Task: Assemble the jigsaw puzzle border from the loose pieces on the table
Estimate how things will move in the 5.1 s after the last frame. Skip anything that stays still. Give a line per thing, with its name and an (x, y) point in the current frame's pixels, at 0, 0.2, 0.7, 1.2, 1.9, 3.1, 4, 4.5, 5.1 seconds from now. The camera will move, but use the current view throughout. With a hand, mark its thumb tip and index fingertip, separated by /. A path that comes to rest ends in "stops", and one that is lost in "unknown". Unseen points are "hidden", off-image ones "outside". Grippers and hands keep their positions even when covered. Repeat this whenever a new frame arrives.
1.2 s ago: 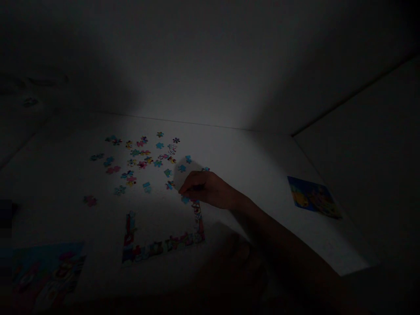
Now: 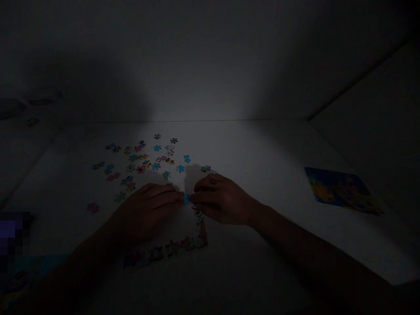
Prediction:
light blue puzzle piece: (157, 148) (157, 148) (157, 148) (157, 148) (157, 148) (157, 148) (157, 148) (157, 147) (174, 188)
left hand: (165, 208)/(182, 205) (167, 209)/(183, 205) (168, 210)/(184, 206) (169, 209)/(184, 207) (169, 215)/(184, 209) (158, 201)/(174, 196) (139, 189)/(162, 188) (140, 190)/(160, 187) (155, 196)/(162, 185)
right hand: (196, 208)/(191, 205) (197, 207)/(191, 205) (197, 207)/(190, 205) (197, 208)/(190, 205) (196, 207)/(189, 205) (195, 207)/(187, 205) (194, 162)/(188, 154) (158, 149)/(157, 143) (173, 185)/(171, 186)

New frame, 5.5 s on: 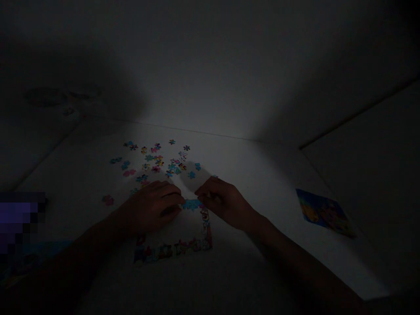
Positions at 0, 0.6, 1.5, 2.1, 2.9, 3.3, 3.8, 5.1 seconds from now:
left hand: (179, 206)/(183, 204) (184, 211)/(188, 211) (178, 205)/(184, 202) (161, 182)/(168, 179) (159, 179)/(167, 176) (159, 180)/(167, 177) (159, 181)/(168, 178) (72, 242)/(56, 216)
right hand: (200, 199)/(195, 198) (201, 212)/(194, 210) (205, 208)/(198, 206) (228, 175)/(221, 173) (226, 176)/(219, 175) (223, 177)/(219, 176) stops

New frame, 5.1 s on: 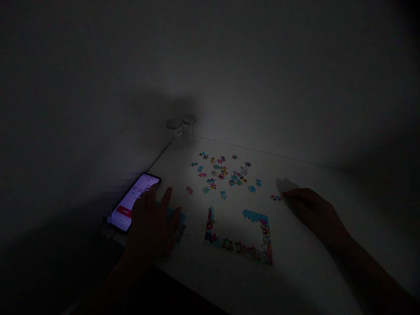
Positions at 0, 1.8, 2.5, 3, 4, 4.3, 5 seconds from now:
light blue puzzle piece: (259, 183) (259, 183) (259, 183) (259, 183) (258, 181) (259, 189) (241, 210)
left hand: (175, 208)/(170, 190) (231, 169)/(222, 179) (217, 158)/(215, 165) (223, 159)/(215, 172) (232, 171)/(224, 177) (241, 182)/(238, 183) (237, 197)/(238, 199)
right hand: (290, 200)/(286, 197) (294, 200)/(287, 197) (293, 199)/(286, 197) (293, 198)/(285, 196) (262, 185)/(257, 180) (262, 190)/(263, 188) (243, 212)/(242, 211)

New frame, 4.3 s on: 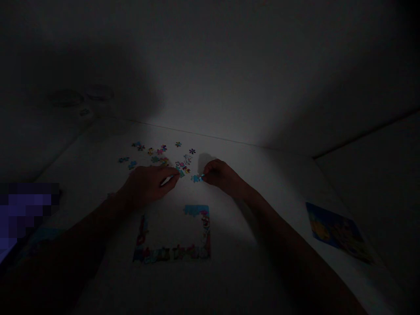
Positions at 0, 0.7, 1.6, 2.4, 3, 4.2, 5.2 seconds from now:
light blue puzzle piece: (201, 178) (180, 208) (186, 209) (183, 210) stops
light blue puzzle piece: (196, 179) (196, 179) (196, 179) (196, 179) (196, 179) (196, 179) (179, 195)
pale turquoise puzzle piece: (162, 192) (162, 192) (162, 192) (162, 192) (162, 192) (172, 175) hidden
left hand: (175, 177)/(177, 177) (173, 195)/(175, 196) (180, 208)/(182, 210) (155, 159)/(154, 162) (157, 157)/(151, 166) (164, 194)/(170, 191) (177, 197)/(182, 188)
right hand: (203, 179)/(204, 176) (181, 209)/(178, 209) (196, 223)/(188, 219) (201, 216)/(192, 213) (216, 186)/(212, 183) (216, 183)/(213, 177) (182, 197)/(186, 194)

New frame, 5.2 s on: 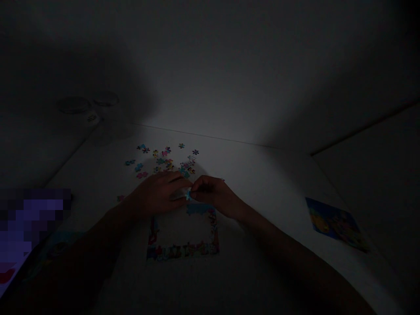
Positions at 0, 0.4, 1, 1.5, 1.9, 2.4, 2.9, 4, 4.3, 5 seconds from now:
light blue puzzle piece: (188, 195) (187, 198) (185, 209) stops
left hand: (186, 197)/(190, 189) (186, 203)/(188, 196) (181, 214)/(187, 206) (181, 212)/(184, 210) (180, 211)/(181, 208) (180, 213)/(181, 208) (180, 212)/(180, 209) (184, 202)/(188, 203) (185, 209)/(185, 212) (183, 184)/(185, 188)
right hand: (191, 197)/(194, 194) (201, 195)/(198, 195) (198, 220)/(194, 218) (199, 219)/(194, 217) (198, 219)/(194, 217) (198, 218)/(195, 216) (199, 218)/(195, 216) (215, 223)/(209, 222) unknown

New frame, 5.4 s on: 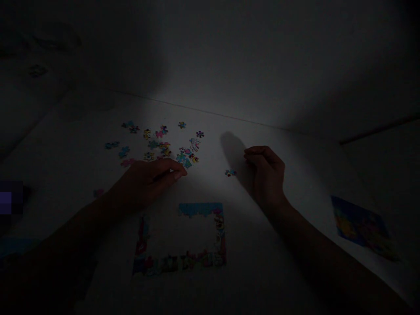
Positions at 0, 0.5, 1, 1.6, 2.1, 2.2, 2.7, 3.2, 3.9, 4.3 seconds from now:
light blue puzzle piece: (184, 208) (184, 208) (184, 209) (185, 208) (186, 208) (184, 206) (182, 197) stops
left hand: (179, 174)/(182, 176) (178, 175)/(182, 176) (174, 215)/(180, 206) (175, 209)/(180, 207) (177, 207)/(178, 209) (175, 207)/(176, 205) (178, 187)/(172, 192) (155, 143)/(153, 159) (155, 151)/(155, 159) (166, 178)/(178, 178)
right hand: (249, 156)/(246, 155) (247, 157)/(244, 156) (207, 226)/(198, 219) (206, 224)/(196, 218) (205, 225)/(194, 219) (205, 225)/(194, 220) (203, 229)/(193, 219) (212, 216)/(204, 210) (215, 191)/(205, 188) (195, 179)/(187, 167)

